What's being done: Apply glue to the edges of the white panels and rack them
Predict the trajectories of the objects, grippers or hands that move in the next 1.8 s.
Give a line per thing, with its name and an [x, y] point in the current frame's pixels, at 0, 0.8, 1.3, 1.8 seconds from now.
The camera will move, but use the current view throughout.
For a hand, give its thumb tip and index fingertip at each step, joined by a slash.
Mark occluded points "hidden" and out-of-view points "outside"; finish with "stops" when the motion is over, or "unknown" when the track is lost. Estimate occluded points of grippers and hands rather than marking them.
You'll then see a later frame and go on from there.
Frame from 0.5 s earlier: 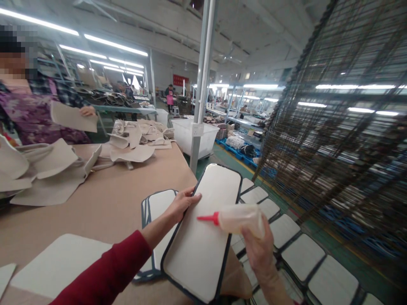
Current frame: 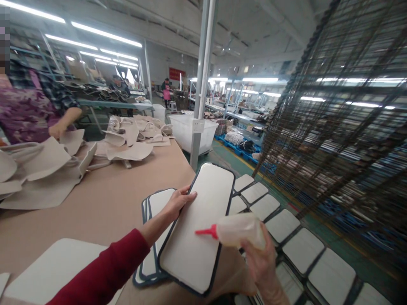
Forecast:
glue squeeze bottle with red nozzle: [237, 230] [229, 220] [239, 223] [235, 220]
white panel with dark border: [199, 227] [175, 236] [177, 237] [177, 231]
left hand: [202, 194]/[200, 188] [174, 211]/[168, 198] [175, 210]/[176, 214] [152, 221]/[142, 211]
right hand: [244, 232]/[253, 216] [232, 217]/[230, 218] [243, 219]/[240, 218] [239, 217]/[236, 215]

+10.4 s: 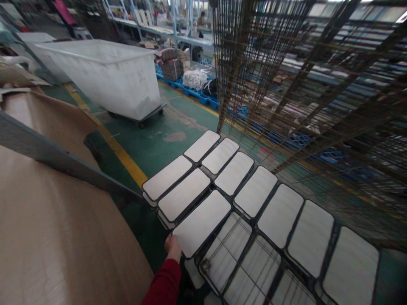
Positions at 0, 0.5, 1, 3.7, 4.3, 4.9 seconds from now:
white panel with dark border: [202, 223] [198, 242] [187, 302] stops

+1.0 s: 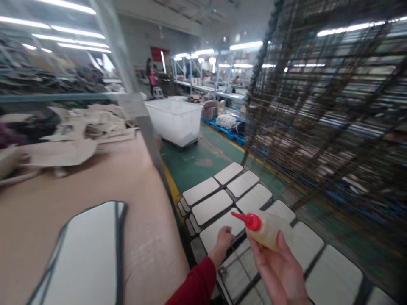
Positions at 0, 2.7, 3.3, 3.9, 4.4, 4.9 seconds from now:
glue squeeze bottle with red nozzle: [267, 230] outside hidden hidden hidden hidden
white panel with dark border: [86, 254] hidden outside hidden hidden hidden
right hand: [280, 227]/[265, 221] outside/[274, 282] unknown

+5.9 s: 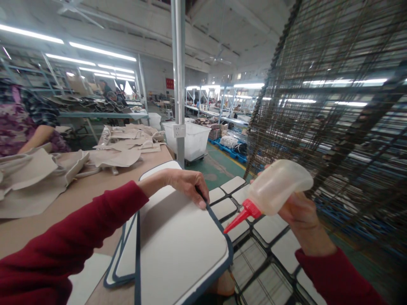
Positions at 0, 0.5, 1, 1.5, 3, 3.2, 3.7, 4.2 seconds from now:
glue squeeze bottle with red nozzle: [277, 188] [274, 188] [277, 187] [292, 159] [259, 190] [258, 189] [259, 188] [265, 190]
white panel with dark border: [180, 246] [178, 248] [176, 250] [166, 254] [161, 258] [160, 255] [160, 240] [160, 232]
left hand: [206, 212]/[208, 212] [205, 213]/[206, 212] [203, 215]/[205, 215] [187, 218]/[191, 217] [187, 216]/[191, 215] [186, 214]/[190, 213] [183, 203]/[184, 204] [179, 195]/[173, 199]
right hand: [289, 190]/[274, 166] [284, 190]/[275, 167] [292, 186]/[275, 161] [283, 170]/[284, 148] [270, 190]/[255, 166] [270, 190]/[256, 166] [269, 191]/[263, 169] [272, 195]/[275, 178]

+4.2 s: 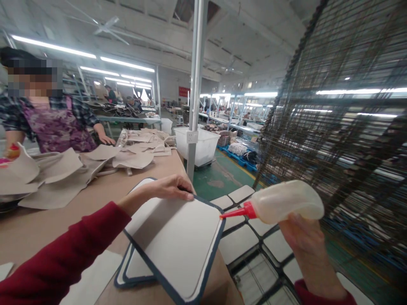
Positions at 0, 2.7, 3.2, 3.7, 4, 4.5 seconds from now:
glue squeeze bottle with red nozzle: [284, 202] hidden [280, 214] [274, 206] [271, 206] [268, 210]
white panel with dark border: [175, 236] [167, 229] [171, 238] [167, 244] [167, 244] [167, 247]
left hand: [194, 200]/[188, 204] [186, 190]/[181, 198] [186, 194]/[182, 199] stops

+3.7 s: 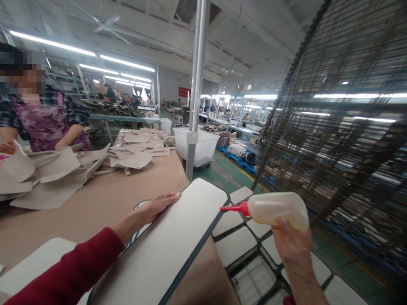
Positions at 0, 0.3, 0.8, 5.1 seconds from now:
glue squeeze bottle with red nozzle: [275, 209] [272, 209] [269, 214] [276, 260]
white panel with dark border: [165, 247] [165, 247] [165, 250] [195, 202]
left hand: [184, 196]/[182, 204] [184, 196]/[182, 202] [185, 196]/[183, 201] [176, 183]/[181, 181]
right hand: [278, 212]/[286, 200] [275, 214]/[281, 201] [272, 217]/[275, 207] [269, 268]/[293, 252]

